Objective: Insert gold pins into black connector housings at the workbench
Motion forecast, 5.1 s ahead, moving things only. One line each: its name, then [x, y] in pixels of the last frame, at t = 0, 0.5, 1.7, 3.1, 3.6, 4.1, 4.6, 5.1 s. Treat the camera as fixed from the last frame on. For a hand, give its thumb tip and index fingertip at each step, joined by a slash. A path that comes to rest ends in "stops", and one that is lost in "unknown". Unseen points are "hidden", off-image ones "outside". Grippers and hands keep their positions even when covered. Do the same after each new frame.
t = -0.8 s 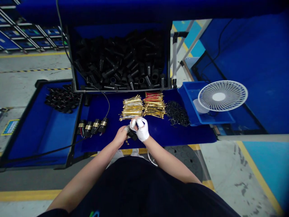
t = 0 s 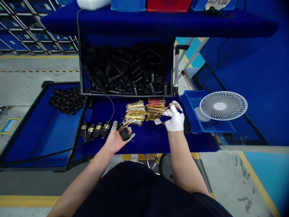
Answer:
black connector housing with gold pins: [125, 134] [125, 132] [133, 135] [134, 137] [134, 136] [135, 127] [137, 133] [136, 118]
gold pin with red wire: [166, 109] [144, 121] [147, 129] [136, 138] [141, 131] [147, 124] [147, 125] [141, 117]
left hand: [118, 122]/[125, 126] [121, 123]/[127, 124] [134, 131]/[133, 125] [136, 132]/[135, 133] [134, 130]/[131, 133] [144, 133]/[135, 122] [137, 123]/[134, 123] [137, 110]/[135, 109]
right hand: [171, 105]/[174, 104] [146, 123]/[146, 121] [138, 133]/[140, 134] [165, 120]/[155, 130] [137, 128]/[136, 129] [144, 125]/[144, 124] [142, 126]/[142, 127] [139, 123]/[138, 121]

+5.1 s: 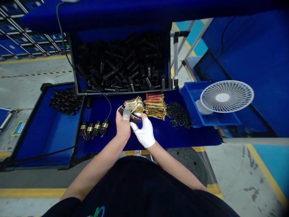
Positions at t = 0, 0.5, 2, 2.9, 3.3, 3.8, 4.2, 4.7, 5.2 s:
black connector housing with gold pins: [130, 116] [137, 117] [139, 129] [145, 127] [147, 127] [148, 131] [145, 133] [140, 132] [142, 126]
black rubber O-ring: hidden hidden [177, 118] [148, 124] [150, 126] [149, 129] hidden hidden hidden
black rubber O-ring: hidden hidden hidden hidden hidden hidden hidden [171, 120] [154, 123]
left hand: [129, 108]/[129, 107] [135, 107]/[134, 107] [140, 120]/[143, 121] [148, 130]/[148, 117] [150, 136]/[150, 118] [148, 140]/[153, 119] [145, 129]/[146, 121] [139, 122]/[148, 126] [148, 128]/[142, 119]
right hand: [134, 121]/[133, 119] [136, 122]/[136, 116] [178, 120]/[177, 119] [148, 130]/[150, 122] [148, 132]/[147, 120] [144, 133]/[147, 121] [141, 139]/[141, 129] [169, 124]/[171, 121] [162, 123]/[160, 122]

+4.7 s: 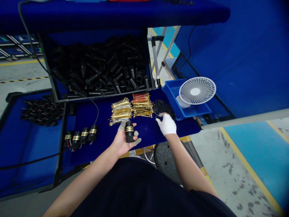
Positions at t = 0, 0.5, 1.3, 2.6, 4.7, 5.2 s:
black connector housing with gold pins: [130, 131] [131, 126] [138, 129] [132, 127] hidden [105, 129]
black rubber O-ring: [158, 116] [142, 120] [139, 127] hidden hidden hidden
left hand: [127, 122]/[137, 125] [136, 127]/[131, 118] [136, 126]/[139, 120] [138, 130]/[131, 118] unknown
right hand: [157, 119]/[158, 117] [149, 120]/[147, 119] [134, 136]/[133, 126] [143, 131]/[139, 130] outside outside

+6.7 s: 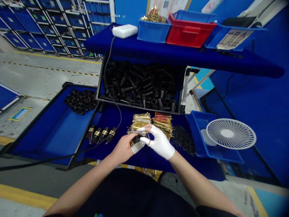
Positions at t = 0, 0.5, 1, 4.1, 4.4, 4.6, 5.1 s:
black connector housing with gold pins: [136, 140] [135, 143] [115, 131] hidden [116, 136] stops
left hand: [144, 144]/[142, 141] [138, 141]/[140, 140] [124, 138]/[124, 131] unknown
right hand: [141, 137]/[140, 133] [142, 141]/[143, 143] [145, 145]/[145, 145] unknown

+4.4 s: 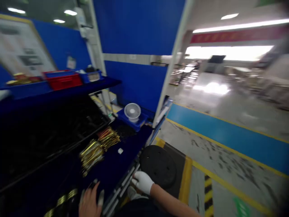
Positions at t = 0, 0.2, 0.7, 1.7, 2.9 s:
black connector housing with gold pins: [72, 195] [72, 195] [72, 195] [52, 205] hidden
black connector with gold bands: [61, 204] [61, 204] [61, 204] [43, 215] hidden
right hand: [134, 181]/[133, 181] [116, 168]/[113, 170] [89, 179]/[78, 178] [51, 194]/[45, 194] [65, 193]/[58, 200]

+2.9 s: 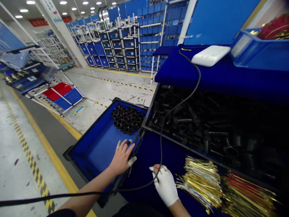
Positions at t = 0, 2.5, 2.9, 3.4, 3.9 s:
handful of black connector housings: hidden hidden hidden [185, 108] [179, 106]

